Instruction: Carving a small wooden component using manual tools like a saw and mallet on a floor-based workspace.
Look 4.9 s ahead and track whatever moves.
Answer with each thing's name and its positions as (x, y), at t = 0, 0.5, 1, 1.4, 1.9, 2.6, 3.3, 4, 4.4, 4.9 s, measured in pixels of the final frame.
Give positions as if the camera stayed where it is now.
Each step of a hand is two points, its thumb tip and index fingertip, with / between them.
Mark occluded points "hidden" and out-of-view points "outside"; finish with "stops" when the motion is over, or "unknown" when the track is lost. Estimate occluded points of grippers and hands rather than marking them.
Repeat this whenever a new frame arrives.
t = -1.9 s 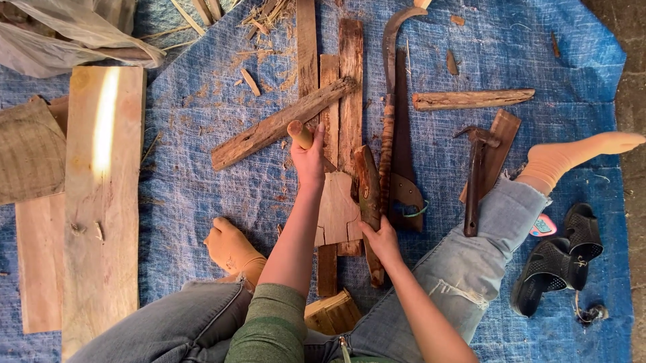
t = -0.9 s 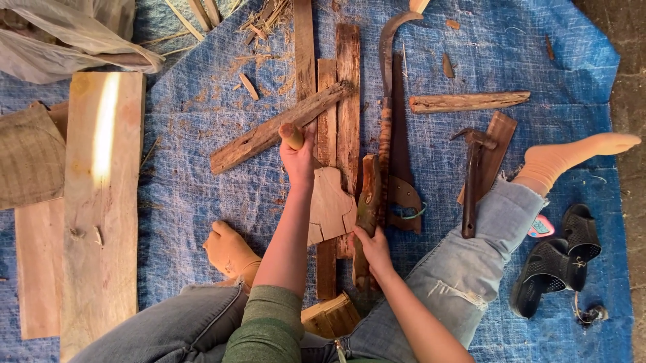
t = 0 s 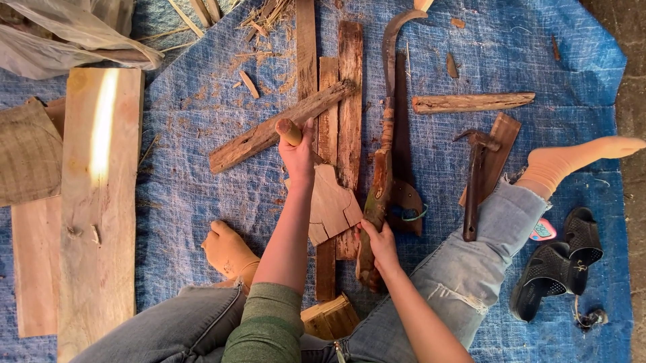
wooden-handled chisel: (296, 140) (303, 144) (312, 135) (326, 128) (374, 168) (349, 153) (352, 150) (321, 136) (337, 143) (355, 153)
bark-covered log mallet: (376, 214) (391, 214) (388, 214) (389, 214) (389, 213) (407, 198) (462, 172) (411, 218) (405, 218) (385, 177)
left hand: (312, 121)/(307, 132) (317, 126)/(311, 136) (332, 124)/(323, 128) (349, 126)/(339, 129) (391, 175)/(383, 165) (368, 150)/(363, 150) (368, 149)/(363, 149) (343, 132)/(335, 137) (357, 140)/(350, 144) (375, 160)/(371, 151)
right hand: (362, 220)/(370, 215) (379, 216)/(384, 213) (375, 218)/(382, 215) (375, 218)/(382, 214) (376, 217)/(384, 215) (387, 216)/(397, 214) (401, 228)/(445, 212) (395, 243)/(401, 246) (387, 242)/(394, 246) (381, 213)/(405, 198)

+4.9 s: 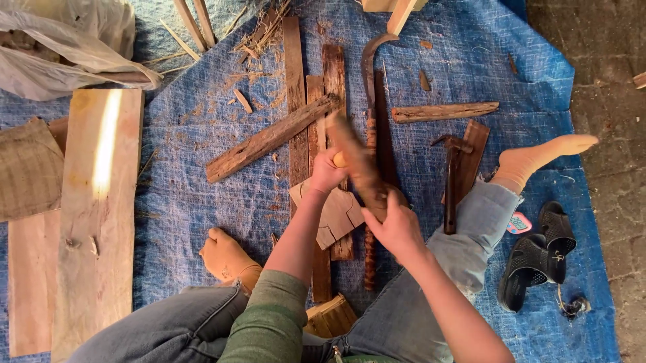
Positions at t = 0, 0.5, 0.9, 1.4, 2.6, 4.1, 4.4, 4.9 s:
wooden-handled chisel: (337, 161) (340, 160) (333, 157) (295, 141) (324, 149) (330, 151) (333, 148) (282, 148)
bark-covered log mallet: (365, 176) (377, 179) (364, 168) (372, 233) (361, 223) (477, 119) (376, 166) (379, 223)
left hand: (356, 167)/(352, 158) (357, 164)/(352, 158) (349, 162)/(346, 154) (310, 137)/(309, 144) (343, 148)/(335, 150) (344, 152)/(343, 149) (344, 152)/(341, 144) (296, 135)/(291, 143)
right hand: (364, 209)/(385, 194) (371, 211)/(393, 204) (366, 206)/(387, 194) (364, 251)/(365, 249) (348, 231)/(352, 227) (418, 194)/(439, 178) (371, 206)/(386, 202) (369, 248)/(374, 251)

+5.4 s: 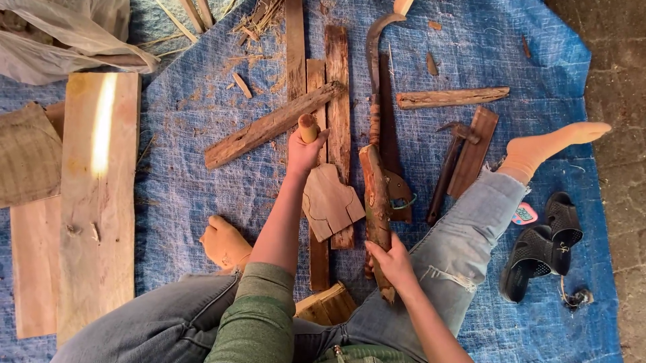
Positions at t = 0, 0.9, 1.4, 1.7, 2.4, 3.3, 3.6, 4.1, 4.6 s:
wooden-handled chisel: (308, 133) (317, 131) (311, 131) (303, 125) (331, 134) (345, 143) (331, 134) (293, 148) (300, 136)
bark-covered log mallet: (378, 217) (374, 219) (356, 232) (356, 233) (359, 232) (426, 154) (407, 168) (357, 241) (348, 239)
left hand: (328, 133)/(321, 136) (332, 126)/(327, 134) (331, 122)/(323, 128) (323, 119)/(315, 124) (349, 133)/(343, 133) (358, 147)/(355, 143) (345, 136)/(344, 132) (304, 136)/(300, 140) (320, 129)/(313, 136)
right hand: (368, 243)/(373, 240) (365, 246)/(371, 242) (352, 256)/(359, 245) (352, 256)/(361, 243) (354, 253)/(361, 242) (382, 206)/(406, 194) (387, 209)/(392, 214) (353, 262)/(356, 258) (345, 259)/(349, 256)

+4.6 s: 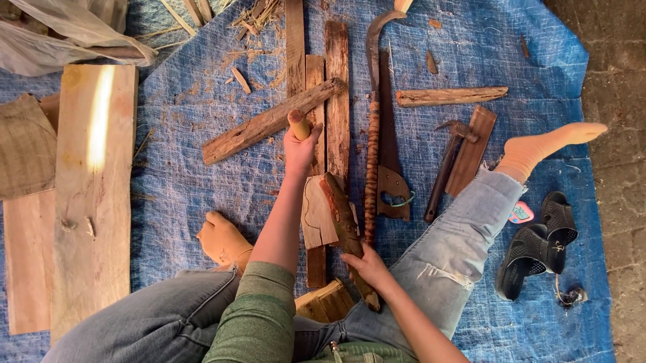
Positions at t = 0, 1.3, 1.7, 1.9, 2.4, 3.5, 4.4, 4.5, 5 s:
wooden-handled chisel: (301, 131) (325, 156) (311, 117) (312, 122) (311, 128) (368, 163) stops
bark-covered log mallet: (347, 235) (379, 186) (376, 175) (375, 177) (375, 176) (380, 183) stops
small notched wooden board with drawn outline: (321, 212) (338, 189) (336, 186) (338, 185) (341, 184) (339, 193) stops
left hand: (321, 125)/(313, 131) (323, 167)/(322, 157) (329, 120)/(321, 121) (329, 121)/(322, 127) (331, 123)/(322, 119) (377, 164)/(370, 158) stops
right hand: (343, 255)/(348, 252) (363, 197)/(371, 193) (361, 198)/(374, 188) (361, 198)/(375, 189) (361, 196)/(377, 188) (362, 196)/(381, 187) (367, 194)/(387, 187) (367, 196)/(386, 187) (366, 200)/(385, 192)

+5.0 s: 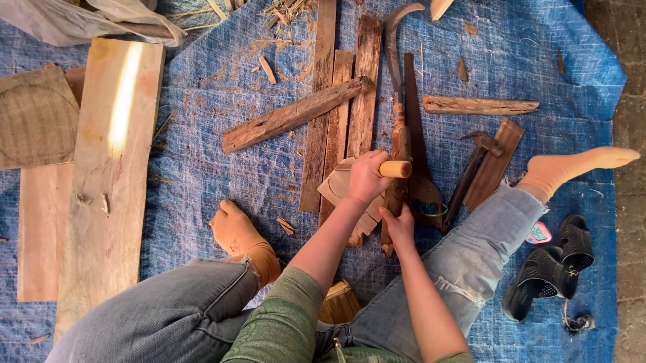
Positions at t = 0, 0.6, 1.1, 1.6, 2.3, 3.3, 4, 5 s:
wooden-handled chisel: (386, 169) (385, 162) (382, 159) (382, 160) (381, 156) (276, 127) (275, 159) (292, 155)
bark-covered log mallet: (396, 190) (397, 189) (561, 191) (544, 188) (439, 185) (404, 225) (380, 191) (373, 195)
left hand: (395, 172)/(388, 166) (394, 164)/(387, 160) (391, 163)/(386, 159) (391, 163)/(387, 159) (387, 160)/(384, 156) (283, 106)/(279, 121) (267, 133)/(267, 144) (307, 165)/(298, 154)
right hand: (378, 204)/(397, 198) (379, 204)/(396, 198) (468, 221)/(490, 208) (455, 227)/(461, 228) (411, 224)/(436, 214) (387, 237)/(387, 239) (369, 199)/(373, 195) (362, 209)/(375, 201)

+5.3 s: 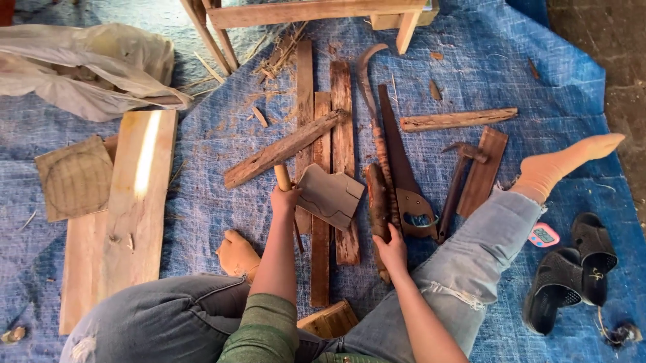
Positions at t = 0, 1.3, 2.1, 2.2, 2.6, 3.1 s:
wooden-handled chisel: (289, 202) (295, 163) (368, 227) (365, 217) (367, 216) (358, 212)
bark-covered log mallet: (380, 220) (369, 203) stops
small notched wooden board with drawn outline: (329, 196) (332, 193) (322, 190) (327, 191) (328, 186) (314, 189)
left hand: (302, 190)/(292, 184) (300, 152)/(296, 152) (362, 209)/(352, 178) (319, 194)/(297, 172) (310, 185)/(298, 177) (289, 169)/(284, 170)
right hand: (373, 234)/(388, 223) outside (367, 243)/(367, 229) (359, 239)/(365, 225) (358, 234)/(367, 221) (353, 236)/(366, 215)

